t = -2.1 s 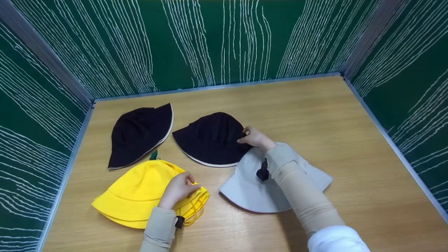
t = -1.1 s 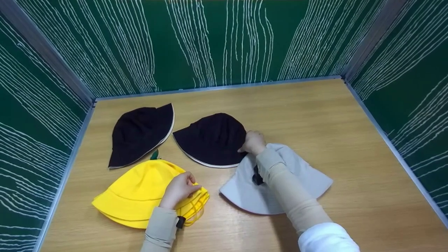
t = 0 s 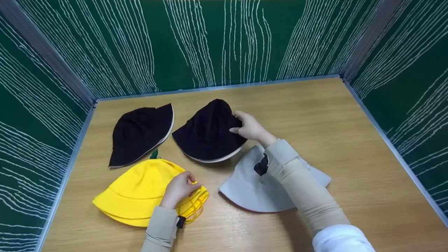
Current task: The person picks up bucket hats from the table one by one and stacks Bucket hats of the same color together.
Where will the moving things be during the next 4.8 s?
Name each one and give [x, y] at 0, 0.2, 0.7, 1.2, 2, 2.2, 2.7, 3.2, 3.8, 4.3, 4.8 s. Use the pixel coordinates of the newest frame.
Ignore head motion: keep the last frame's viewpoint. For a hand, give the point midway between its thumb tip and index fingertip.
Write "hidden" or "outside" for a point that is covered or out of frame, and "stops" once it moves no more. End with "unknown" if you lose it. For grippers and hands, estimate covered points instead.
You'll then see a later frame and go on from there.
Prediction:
black bucket hat with cream trim: [211, 132] [212, 132] [224, 140] [227, 157] [234, 152] [226, 150] [215, 146] [209, 138] [208, 142] stops
left hand: [207, 182] [207, 182] [204, 171] [207, 160] [205, 155] [195, 150] [181, 143] [176, 137] [175, 139] [174, 145] [172, 145]
right hand: [239, 122] [239, 121] [245, 123] [250, 132] [268, 123] [267, 125] [255, 131] [249, 127] [248, 130] [249, 131] [251, 133]

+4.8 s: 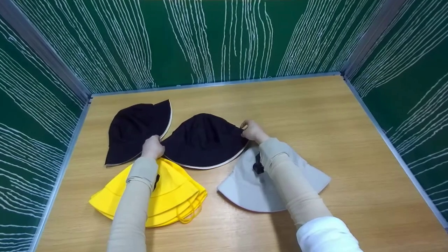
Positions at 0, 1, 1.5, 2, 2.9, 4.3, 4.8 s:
left hand: [170, 143] [169, 145] [171, 144] [183, 138] [202, 167] [166, 157] [120, 148]
right hand: [251, 131] [252, 136] [252, 132] [247, 128] [251, 146] [255, 169] [254, 169]

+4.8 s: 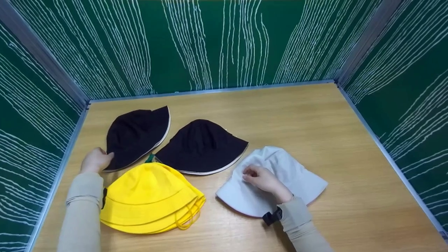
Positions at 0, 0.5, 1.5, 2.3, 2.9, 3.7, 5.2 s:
black bucket hat with cream trim: [137, 137] [137, 136] [136, 133] [127, 121] [154, 118] [199, 150] [199, 144]
left hand: [118, 154] [119, 160] [116, 152] [112, 116] [136, 110] [167, 139] [162, 140]
right hand: [252, 174] [252, 174] [252, 174] [251, 175] [247, 161] [249, 149] [252, 138]

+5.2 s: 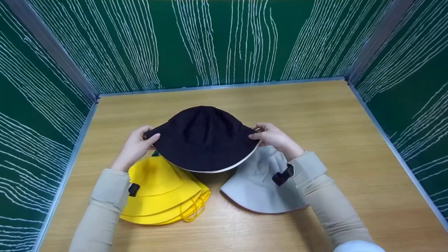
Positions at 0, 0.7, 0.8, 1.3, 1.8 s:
left hand: [169, 134] [173, 133] [173, 134] [173, 138] [174, 142]

